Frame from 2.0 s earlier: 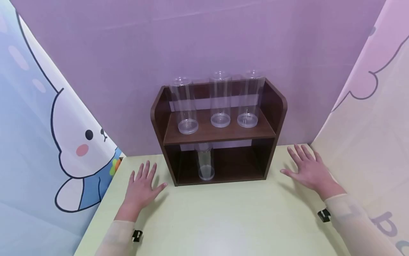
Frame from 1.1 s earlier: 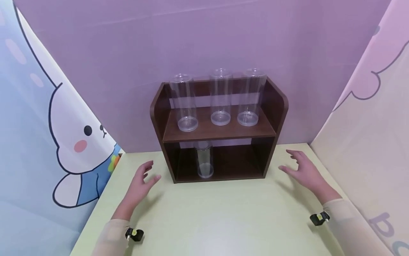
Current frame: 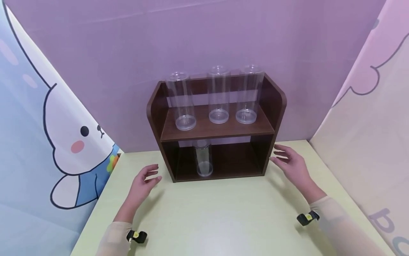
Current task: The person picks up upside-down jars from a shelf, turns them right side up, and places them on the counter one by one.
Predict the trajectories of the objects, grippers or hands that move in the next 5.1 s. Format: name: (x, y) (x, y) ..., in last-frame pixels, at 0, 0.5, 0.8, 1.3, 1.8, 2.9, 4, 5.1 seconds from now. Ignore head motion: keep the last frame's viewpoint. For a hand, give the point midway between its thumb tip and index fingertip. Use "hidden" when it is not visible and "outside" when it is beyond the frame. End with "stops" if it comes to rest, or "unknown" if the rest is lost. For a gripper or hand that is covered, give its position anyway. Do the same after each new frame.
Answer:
left hand: (158, 171) (159, 175) (158, 176) (160, 179) (172, 185) (195, 169) (200, 160) (202, 163)

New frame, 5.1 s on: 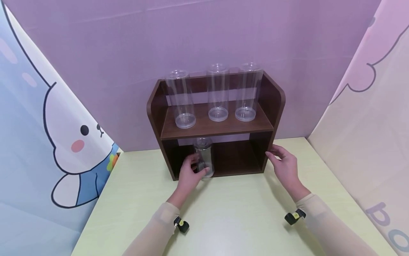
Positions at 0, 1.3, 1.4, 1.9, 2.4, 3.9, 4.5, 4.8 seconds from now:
small clear plastic jar: (204, 159) (208, 175) (208, 175) (208, 175) (215, 177) (221, 178) (221, 174) (219, 171)
left hand: (202, 161) (204, 179) (205, 181) (206, 180) (211, 181) (214, 184) (210, 180) (207, 178)
right hand: (266, 149) (267, 150) (267, 150) (275, 149) (244, 157) (225, 169) (233, 164) (237, 161)

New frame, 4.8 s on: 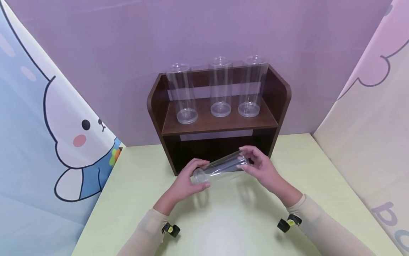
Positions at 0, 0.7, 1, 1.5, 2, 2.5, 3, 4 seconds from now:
small clear plastic jar: (220, 168) (222, 164) (221, 164) (220, 163) (218, 164) (215, 168) (212, 170) (186, 175)
left hand: (209, 174) (203, 169) (201, 166) (199, 166) (196, 164) (194, 163) (195, 162) (185, 163)
right hand: (240, 158) (243, 159) (243, 161) (242, 161) (239, 164) (234, 173) stops

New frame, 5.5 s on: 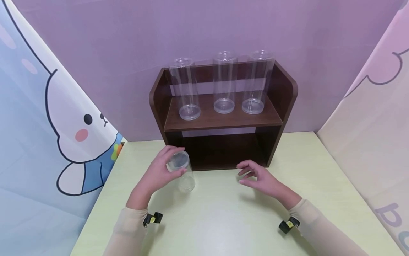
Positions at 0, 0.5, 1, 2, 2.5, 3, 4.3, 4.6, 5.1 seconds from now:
left hand: (184, 160) (184, 160) (183, 159) (166, 157) (163, 157) (159, 157) (182, 121) (183, 107) (184, 98)
right hand: (237, 175) (239, 175) (241, 174) (270, 150) (282, 136) (280, 132) stops

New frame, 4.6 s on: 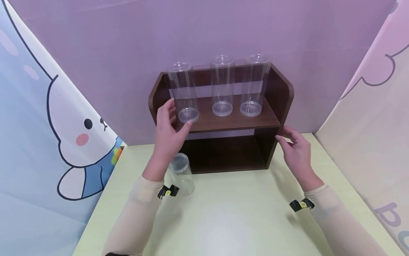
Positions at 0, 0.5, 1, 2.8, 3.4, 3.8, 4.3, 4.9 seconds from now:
tall clear plastic jar: (184, 92) (184, 92) (184, 92) (200, 118) (206, 132) (213, 142) (221, 155) (224, 165)
left hand: (181, 110) (182, 101) (182, 99) (198, 125) (205, 139) (211, 152) (219, 165) (220, 172)

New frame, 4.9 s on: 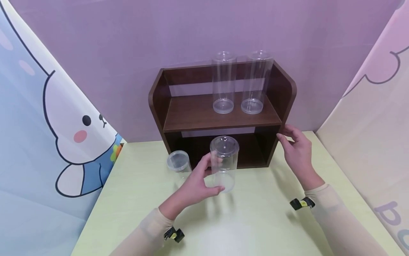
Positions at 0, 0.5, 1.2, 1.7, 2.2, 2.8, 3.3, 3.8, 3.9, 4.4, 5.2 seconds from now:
tall clear plastic jar: (224, 164) (224, 166) (225, 168) (227, 171) (230, 173) (232, 173) (235, 166) (235, 160) (235, 160) (233, 157) (231, 158)
left hand: (220, 170) (220, 173) (221, 175) (222, 178) (224, 179) (223, 178) (220, 177) (216, 171) (216, 171) (210, 166) (204, 160)
right hand: (279, 131) (280, 131) (249, 149) (235, 158) (230, 162) (233, 159) (247, 149) (256, 143) (256, 143) (256, 146) (253, 156)

